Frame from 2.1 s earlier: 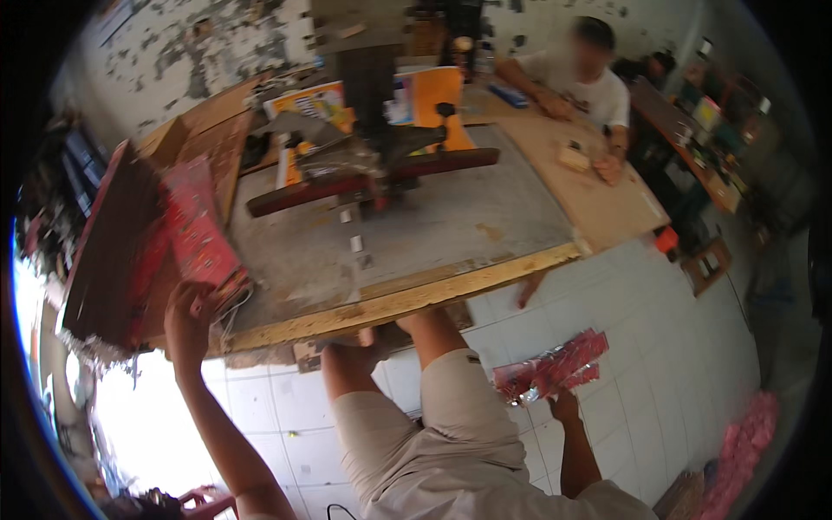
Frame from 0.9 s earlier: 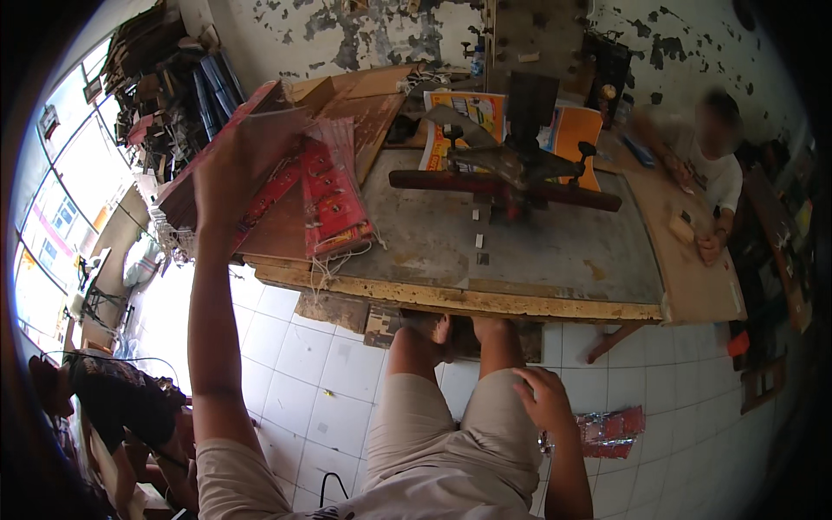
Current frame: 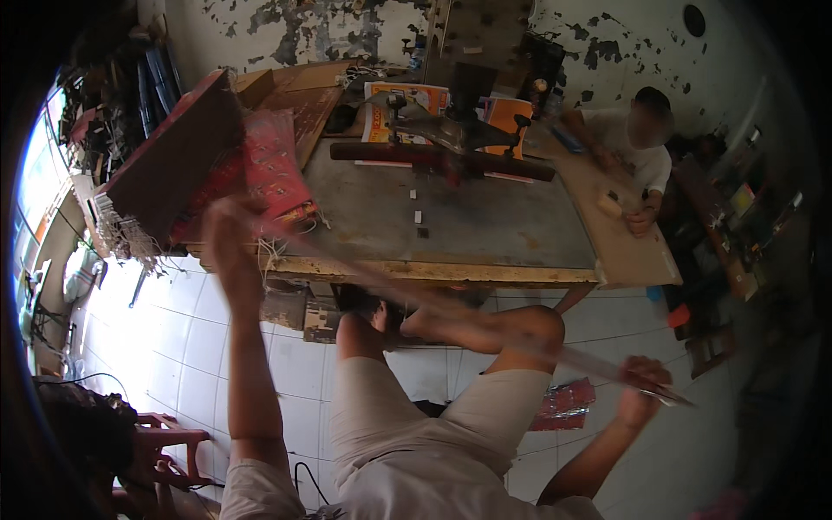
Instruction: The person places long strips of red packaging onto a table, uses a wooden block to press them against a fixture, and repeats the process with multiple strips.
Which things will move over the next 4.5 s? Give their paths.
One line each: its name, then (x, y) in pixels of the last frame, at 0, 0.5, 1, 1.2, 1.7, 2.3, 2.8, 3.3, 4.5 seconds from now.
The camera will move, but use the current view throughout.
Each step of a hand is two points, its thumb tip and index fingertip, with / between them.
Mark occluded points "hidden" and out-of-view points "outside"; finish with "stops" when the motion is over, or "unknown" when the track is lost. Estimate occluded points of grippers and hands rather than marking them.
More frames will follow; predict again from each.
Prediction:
long red packaging strip with string: (449, 308) (532, 323) (450, 298) stops
wooden block: (610, 203) (610, 203) (610, 203) (610, 203) (610, 203) (610, 203) (610, 203) (610, 203) (455, 241)
left hand: (220, 219)/(237, 204) (448, 278)/(447, 247) (432, 291)/(435, 256) (431, 291)/(436, 256) (429, 291)/(434, 260) (429, 292)/(433, 261) (431, 291)/(434, 260) (426, 292)/(429, 257) (433, 290)/(424, 250)
right hand: (636, 393)/(643, 371) (560, 425)/(556, 412) (481, 429)/(472, 409) (502, 378)/(496, 353) (458, 270)/(463, 241) (460, 272)/(464, 241) (460, 272)/(465, 242) (506, 249)/(506, 233) (473, 282)/(461, 251)

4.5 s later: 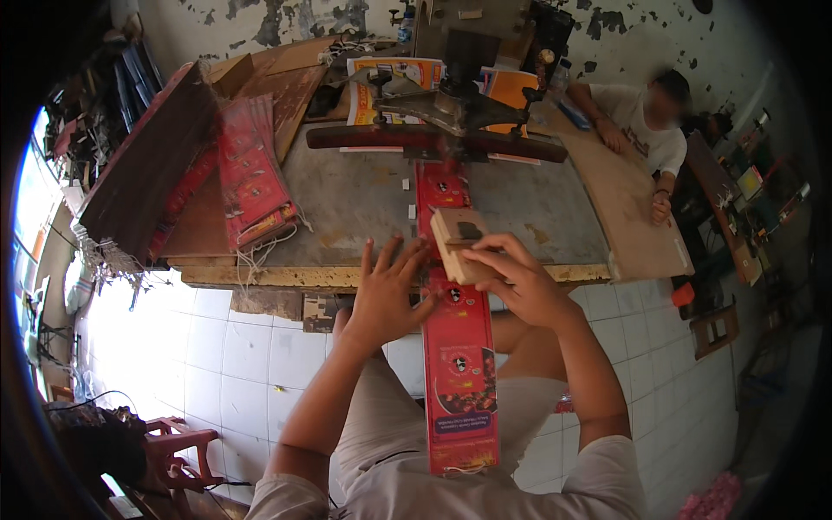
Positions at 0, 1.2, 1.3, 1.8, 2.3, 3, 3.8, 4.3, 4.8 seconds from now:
wooden block: (460, 243) (441, 193) (441, 193) (446, 193) (454, 201) (616, 180) stops
left hand: (437, 293)/(425, 249) (438, 296)/(427, 251) (438, 297)/(427, 251) (436, 299)/(426, 252) (429, 296)/(421, 256) (400, 311)/(392, 282) (394, 312)/(388, 282) (405, 314)/(401, 280) (419, 318)/(409, 280)
right hand: (481, 286)/(467, 253) (451, 221)/(450, 201) (451, 222)/(451, 201) (451, 222)/(454, 201) (452, 243)/(461, 217) (614, 203)/(620, 190) (604, 200)/(609, 195) (582, 254)/(586, 239) (487, 376)/(495, 334)

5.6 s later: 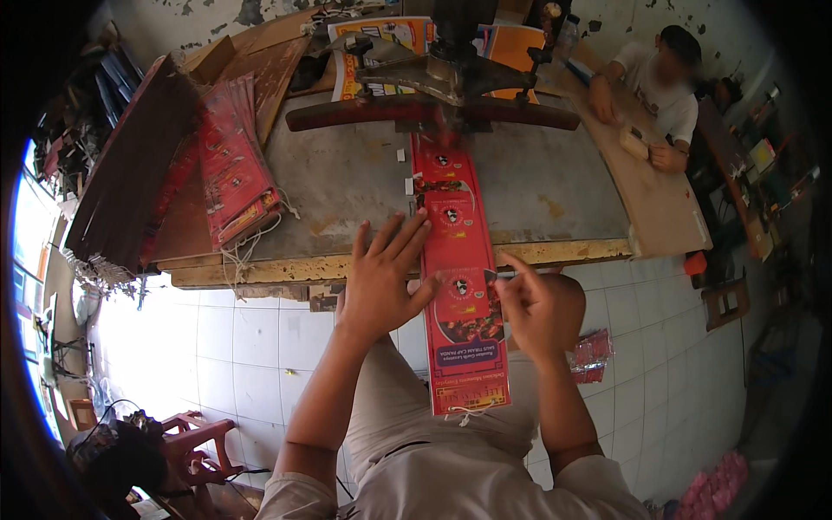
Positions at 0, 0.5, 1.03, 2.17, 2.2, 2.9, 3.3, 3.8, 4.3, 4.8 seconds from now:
wooden block: (634, 142) (634, 142) (634, 142) (634, 142) (634, 142) (628, 147) (540, 224) (445, 173) (444, 163) (442, 161)
right hand: (496, 285)/(502, 253) (486, 254)/(487, 225) (487, 253)/(488, 223) (632, 163)/(644, 146) (632, 164)/(643, 147) (628, 158)/(632, 144) (562, 269)/(562, 228) (467, 206)/(455, 174) (463, 200)/(452, 169) (462, 198)/(457, 168)

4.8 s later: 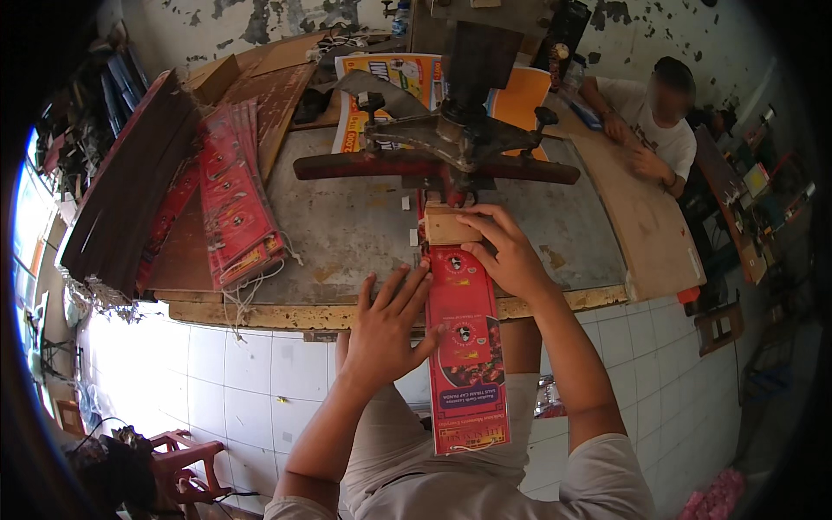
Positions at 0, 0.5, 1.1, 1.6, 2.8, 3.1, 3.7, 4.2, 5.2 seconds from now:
long red packaging strip with string: (460, 295) (458, 292) (453, 294) (453, 294) (458, 292) (456, 261) (454, 245) stops
wooden block: (451, 221) (454, 222) (630, 199) (635, 189) stops
left hand: (438, 328)/(426, 278) (434, 321)/(426, 275) (404, 340)/(397, 311) (402, 341)/(395, 313) (438, 364)/(433, 329) (433, 337)/(433, 296) (430, 325)/(428, 284) stops
right hand: (465, 249)/(461, 219) (467, 251)/(466, 223) (628, 215)/(634, 201) (628, 220)/(634, 207) (495, 393)/(503, 351) (491, 353)/(497, 313) (484, 324)/(494, 286) stops

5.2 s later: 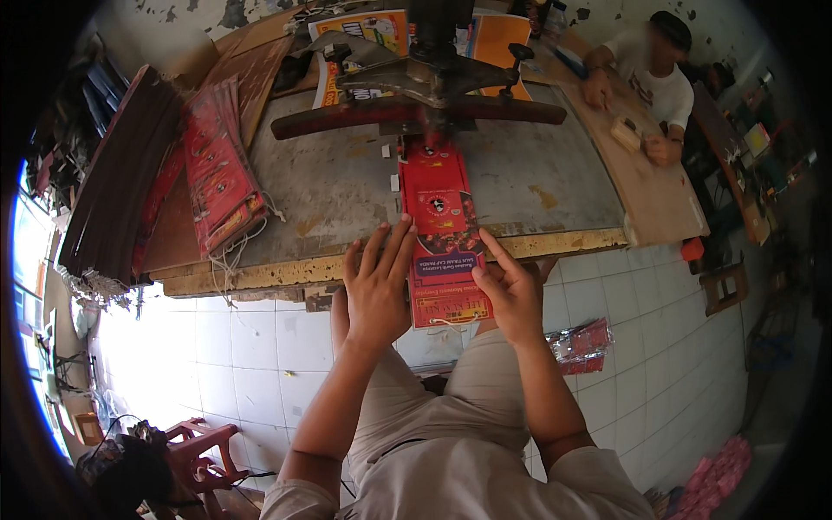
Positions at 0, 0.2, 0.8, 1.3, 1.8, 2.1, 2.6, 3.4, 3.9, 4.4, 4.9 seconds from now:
wooden block: (627, 134) (627, 134) (627, 134) (620, 128) (545, 199) (437, 204) (424, 161) (421, 159) (420, 160) stops
left hand: (419, 274)/(408, 227) (413, 275)/(407, 228) (403, 273)/(410, 235) (401, 269)/(407, 240) (408, 283)/(416, 236) (412, 280)/(417, 232) (414, 279)/(420, 233) (404, 286)/(421, 237) (385, 242)/(400, 202) (382, 188)/(399, 157) (383, 188)/(398, 151)
right hand: (474, 270)/(483, 230) (473, 272)/(481, 231) (617, 154)/(627, 136) (619, 143)/(623, 126) (568, 248)/(565, 215) (471, 250)/(450, 222) (444, 191)/(430, 166) (446, 192)/(433, 167) (437, 209)/(442, 165) stops

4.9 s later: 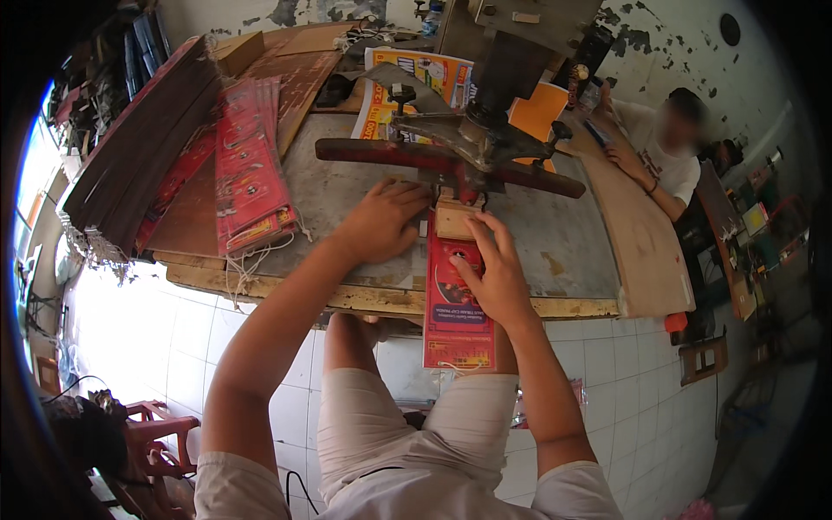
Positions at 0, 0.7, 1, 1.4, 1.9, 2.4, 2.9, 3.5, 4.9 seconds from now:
long red packaging strip with string: (454, 256) (454, 256) (454, 256) (454, 256) (454, 256) (454, 256) (460, 230) (458, 208) (466, 224)
wooden block: (458, 217) (473, 259) (618, 245) (642, 226) stops
left hand: (408, 228)/(428, 196) (415, 309)/(424, 274) (389, 324)/(386, 293) (393, 325)/(385, 299) (394, 326)/(388, 302) (383, 297)/(386, 272) (415, 158)/(411, 141) (419, 150)/(423, 138) (429, 294)/(431, 258)
right hand: (456, 260)/(470, 218) (480, 291)/(487, 264) (613, 259)/(619, 251) (632, 249)/(643, 233) (633, 249)/(645, 236) (519, 333)/(532, 296) (449, 374)/(465, 322) (456, 348)/(465, 296) (464, 294)/(463, 251)

